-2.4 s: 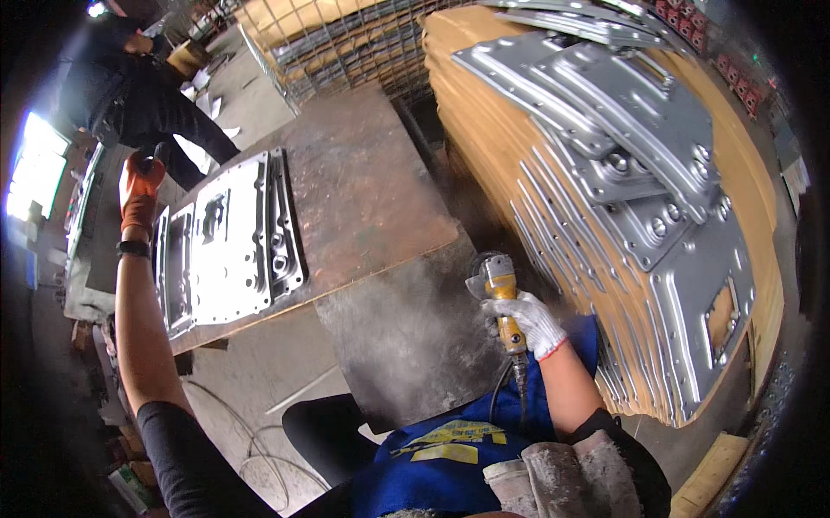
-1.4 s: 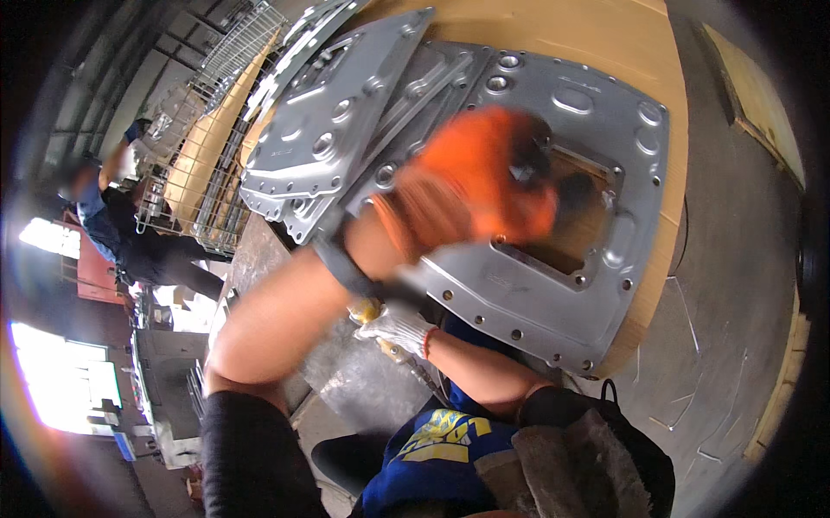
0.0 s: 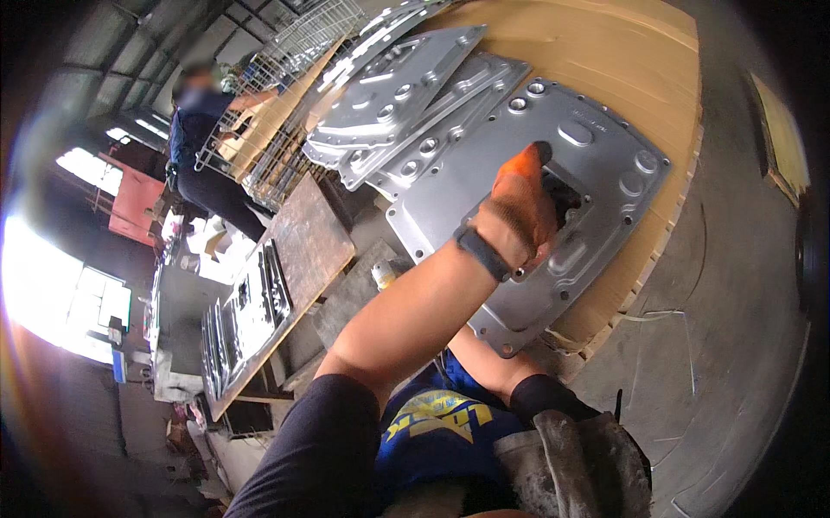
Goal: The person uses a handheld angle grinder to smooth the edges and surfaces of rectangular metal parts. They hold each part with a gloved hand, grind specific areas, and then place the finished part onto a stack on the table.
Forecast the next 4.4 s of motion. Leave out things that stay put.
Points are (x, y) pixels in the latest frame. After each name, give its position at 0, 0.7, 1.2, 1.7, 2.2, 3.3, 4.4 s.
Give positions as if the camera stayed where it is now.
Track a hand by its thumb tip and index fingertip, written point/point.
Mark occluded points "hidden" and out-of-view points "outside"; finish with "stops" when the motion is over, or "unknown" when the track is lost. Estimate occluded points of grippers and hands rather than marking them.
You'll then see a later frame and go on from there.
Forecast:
yellow angle grinder: (385, 276) (405, 282) (418, 287) (420, 279) (409, 282) (389, 331) (379, 332)
silver metal plate with cutout: (532, 214) (504, 251) (293, 341) (351, 360) (369, 349) (355, 354) (355, 354)
left hand: (545, 150)/(567, 167) (495, 206)/(508, 226) (282, 344)/(297, 330) (336, 363)/(347, 361) (369, 352)/(367, 355) (388, 335)/(408, 330) (376, 340)/(394, 331)
right hand: (381, 296)/(391, 296) (393, 297)/(402, 297) (403, 291)/(411, 293) (401, 279)/(411, 274) (398, 288)/(405, 284) (394, 344)/(394, 337) (385, 345)/(390, 339)

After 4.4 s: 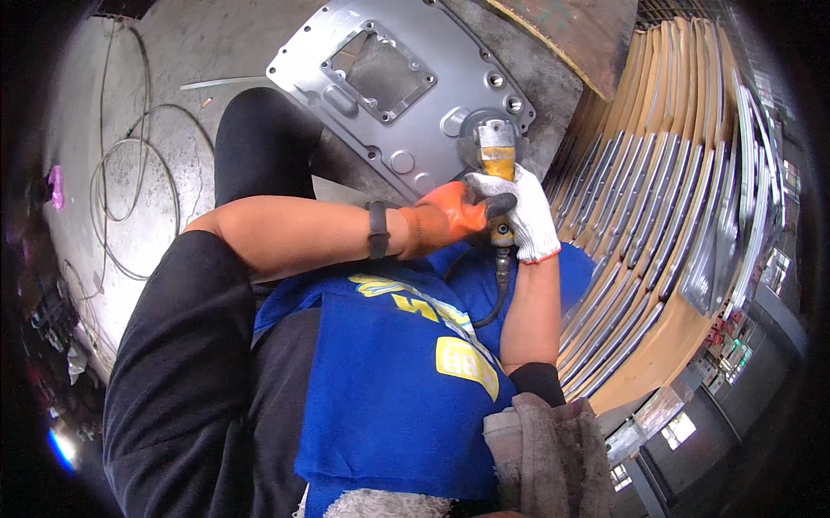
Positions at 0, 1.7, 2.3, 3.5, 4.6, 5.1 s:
yellow angle grinder: (497, 168) (494, 173) (483, 173) (558, 180) (569, 190) (572, 185)
silver metal plate with cutout: (405, 97) (405, 97) (405, 97) (415, 95) (406, 105) (262, 145)
left hand: (511, 204)/(512, 202) (504, 212)/(507, 208) (484, 225)/(496, 217) (441, 111)/(424, 95) (409, 102)/(420, 98) (264, 145)/(273, 126)
right hand: (475, 178)/(477, 169) (474, 189)/(472, 176) (465, 192)/(462, 176) (557, 169)/(545, 159) (578, 175)/(570, 166) (580, 169)/(573, 161)

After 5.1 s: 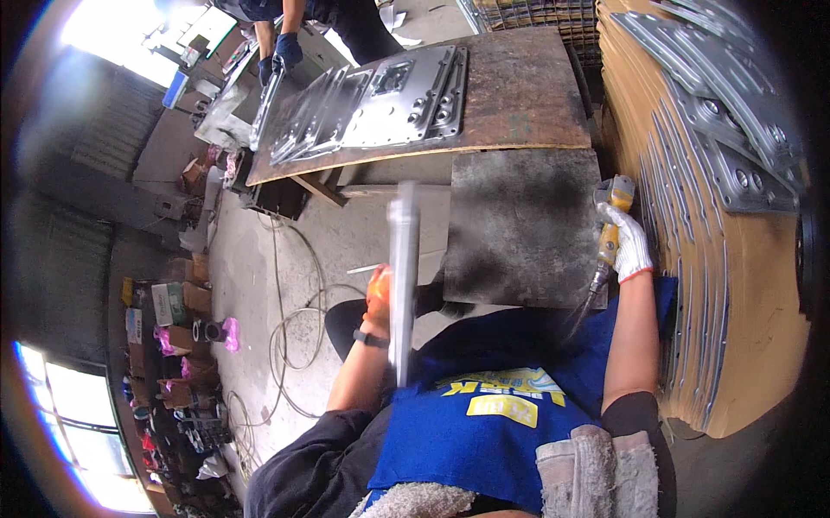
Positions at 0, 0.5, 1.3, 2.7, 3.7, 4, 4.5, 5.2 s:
yellow angle grinder: (613, 223) (604, 216) (620, 226) (619, 220) (612, 249) (617, 217) (625, 218) (603, 226)
silver metal plate with cutout: (403, 278) (363, 153) (420, 93) (407, 88) stops
silver metal plate with cutout: (739, 93) (739, 93) (739, 93) (748, 126) (542, 193) (424, 231) (469, 245) (489, 226)
left hand: (405, 279)/(410, 270) (332, 144)/(334, 136) (395, 69)/(381, 68) (764, 135)/(749, 103) (557, 185)/(539, 173) (430, 207)/(428, 203) (454, 213)/(458, 220) (494, 211)/(500, 208)
right hand: (606, 207)/(605, 206) (594, 208)/(597, 208) (608, 218)/(611, 219) (611, 202)/(611, 210) (615, 203)/(611, 206) (610, 204)/(608, 207) (615, 205)/(612, 201) (590, 220)/(589, 220)

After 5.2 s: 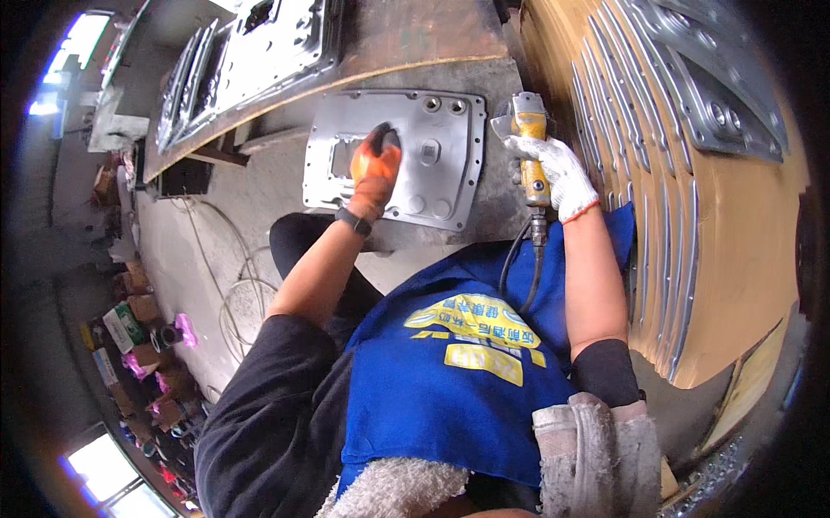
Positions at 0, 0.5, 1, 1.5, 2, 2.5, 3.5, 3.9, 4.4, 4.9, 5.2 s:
yellow angle grinder: (532, 149) (489, 173) (472, 166) (469, 174) (466, 170) (467, 171) (478, 167) (480, 174) (474, 173) (480, 166) (476, 165)
left hand: (396, 143)/(402, 138) (497, 227)/(508, 194) (469, 162)/(495, 169) (472, 171)/(493, 176) (464, 163)/(490, 171) (466, 163)/(494, 169) (485, 168)/(505, 176) (488, 179)/(504, 187) (480, 172)/(501, 182) (492, 169)/(505, 181) (483, 170)/(498, 180)
right hand: (515, 143)/(513, 142) (482, 178)/(475, 180) (462, 172)/(457, 174) (456, 184)/(456, 181) (459, 180)/(456, 178) (458, 183)/(458, 179) (464, 178)/(464, 173) (468, 186)/(467, 181) (461, 186)/(460, 180) (461, 174)/(460, 171) (466, 175)/(464, 173)

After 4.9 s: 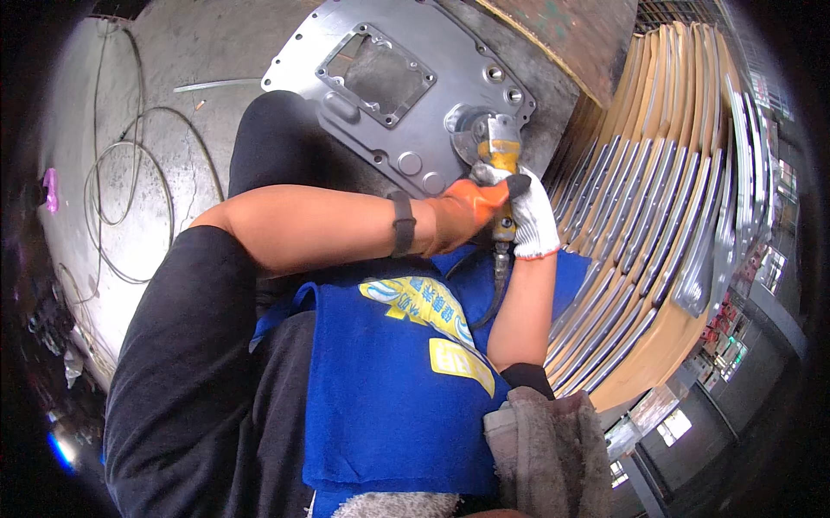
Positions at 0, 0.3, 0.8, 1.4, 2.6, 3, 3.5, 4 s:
yellow angle grinder: (502, 168) (503, 168) (499, 166) (492, 171) (575, 192) (574, 193) (562, 181) (560, 191)
silver metal plate with cutout: (401, 96) (401, 96) (401, 96) (401, 96) (406, 94) (365, 137) outside hidden
left hand: (515, 182)/(505, 189) (525, 192)/(508, 191) (506, 192)/(500, 185) (502, 199)/(493, 197) (420, 57)/(394, 75) (346, 72)/(354, 92) outside unknown
right hand: (486, 168)/(480, 159) (487, 169)/(479, 162) (479, 170)/(476, 160) (476, 172)/(467, 164) (585, 183)/(574, 167) (584, 178)/(574, 165) (570, 172)/(561, 163) (556, 183)/(553, 176)

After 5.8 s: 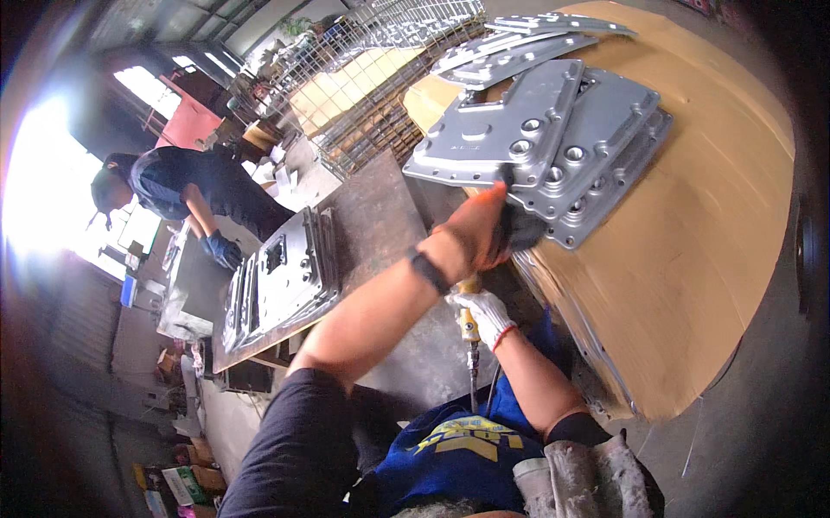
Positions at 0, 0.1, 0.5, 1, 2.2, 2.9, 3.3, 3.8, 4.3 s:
yellow angle grinder: (467, 308) (469, 306) (467, 301) (465, 297) (469, 314) (484, 291) (487, 291) (478, 297) (467, 313)
silver metal plate with cutout: (499, 129) (499, 129) (509, 130) (507, 136) (523, 184) (326, 269) (364, 383) (408, 357) (411, 353)
left hand: (508, 189)/(518, 188) (508, 195)/(514, 190) (511, 97)/(498, 98) (529, 102)/(500, 110) (522, 130)/(509, 129) (329, 251)/(355, 247) (363, 369)/(366, 363) (390, 338)/(384, 343) (403, 341)/(396, 343)
right hand: (451, 299)/(458, 301) (450, 302)/(458, 303) (450, 303)/(455, 303) (450, 297)/(453, 300) (452, 292)/(456, 297) (468, 285)/(474, 293) (470, 285)/(479, 286) (463, 294)/(469, 291) (453, 311)/(455, 312)

